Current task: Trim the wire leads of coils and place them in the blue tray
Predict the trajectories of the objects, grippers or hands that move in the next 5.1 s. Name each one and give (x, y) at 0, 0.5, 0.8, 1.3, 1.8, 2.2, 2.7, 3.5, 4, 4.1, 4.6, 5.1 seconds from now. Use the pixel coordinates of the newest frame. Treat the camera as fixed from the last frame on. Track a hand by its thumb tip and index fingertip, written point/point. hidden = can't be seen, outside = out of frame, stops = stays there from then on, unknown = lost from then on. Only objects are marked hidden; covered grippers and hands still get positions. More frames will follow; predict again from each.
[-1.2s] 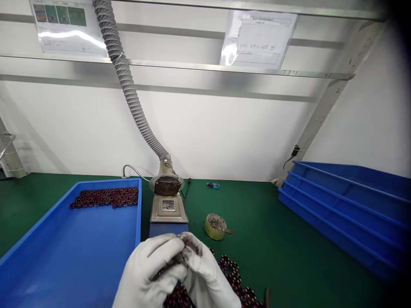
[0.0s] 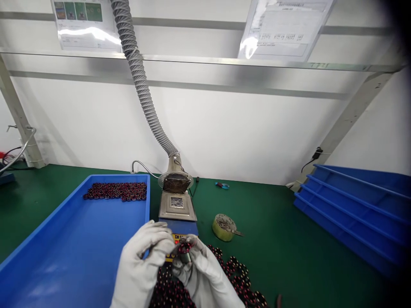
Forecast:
ring coil with red windings: (182, 249) (184, 245) (191, 241) (181, 260) (182, 260) (186, 258) (187, 256) (182, 260) (183, 259) stops
left hand: (169, 243)/(174, 244) (179, 243)/(183, 248) (182, 253)/(178, 230) (178, 248)/(180, 256) (165, 250)/(165, 246) (174, 256)/(183, 260) (173, 256)/(183, 261) (181, 239)/(186, 234) (171, 241)/(168, 236) (163, 239)/(160, 231) (165, 236)/(163, 225) (170, 232)/(167, 224)
right hand: (187, 251)/(185, 242) (182, 255)/(185, 243) (200, 245)/(192, 232) (191, 250)/(183, 242) (188, 247)/(184, 244) (195, 261)/(183, 244) (193, 259)/(187, 245) (189, 268)/(185, 269) (188, 266)/(188, 270) (187, 264)/(190, 268) (190, 267)/(192, 270) (184, 266)/(191, 269)

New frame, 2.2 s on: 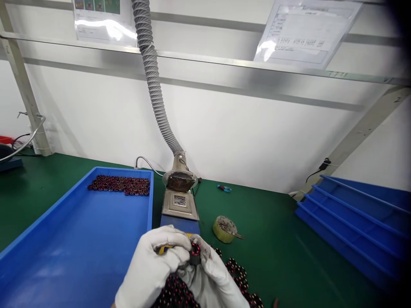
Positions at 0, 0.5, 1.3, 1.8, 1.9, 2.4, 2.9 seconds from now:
left hand: (182, 251)/(192, 255) (181, 250)/(191, 257) (191, 235)/(194, 231) (179, 236)/(176, 231) (172, 233)/(168, 226) (174, 231)/(171, 220) (180, 228)/(175, 220)
right hand: (204, 257)/(190, 240) (200, 256)/(193, 242) (194, 263)/(193, 264) (193, 262)/(196, 265) (192, 260)/(198, 264) (195, 263)/(199, 266) (190, 261)/(198, 264)

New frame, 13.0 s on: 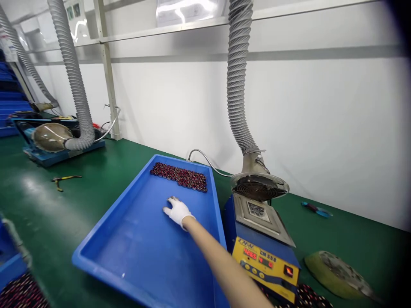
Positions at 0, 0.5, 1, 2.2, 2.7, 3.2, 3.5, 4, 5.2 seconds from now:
ring coil with red windings: hidden outside hidden outside (321, 292) outside (324, 296) (306, 281) (295, 273)
right hand: (163, 205)/(164, 200) outside outside outside outside/(384, 289) outside outside outside/(354, 288) outside/(356, 286)

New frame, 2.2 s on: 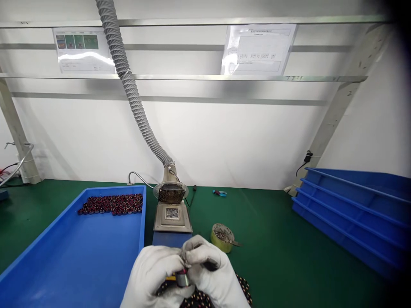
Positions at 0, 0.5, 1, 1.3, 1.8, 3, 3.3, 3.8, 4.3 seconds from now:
ring coil with red windings: (182, 275) (174, 264) (181, 277) (175, 266) (168, 261) (163, 259) (174, 258) (168, 266) (171, 269)
left hand: (185, 278)/(185, 265) (176, 277)/(172, 258) (184, 287)/(179, 267) (177, 275)/(171, 260) (158, 271)/(160, 273) (160, 261)/(163, 247) (140, 250)/(142, 247) (171, 271)/(171, 253) (157, 269)/(154, 254)
right hand: (186, 273)/(189, 268) (176, 261)/(171, 244) (187, 261)/(185, 261) (190, 256)/(182, 246) (169, 267)/(168, 252) (167, 261)/(166, 250) (177, 252)/(169, 247) (177, 262)/(167, 253) (170, 265)/(166, 255)

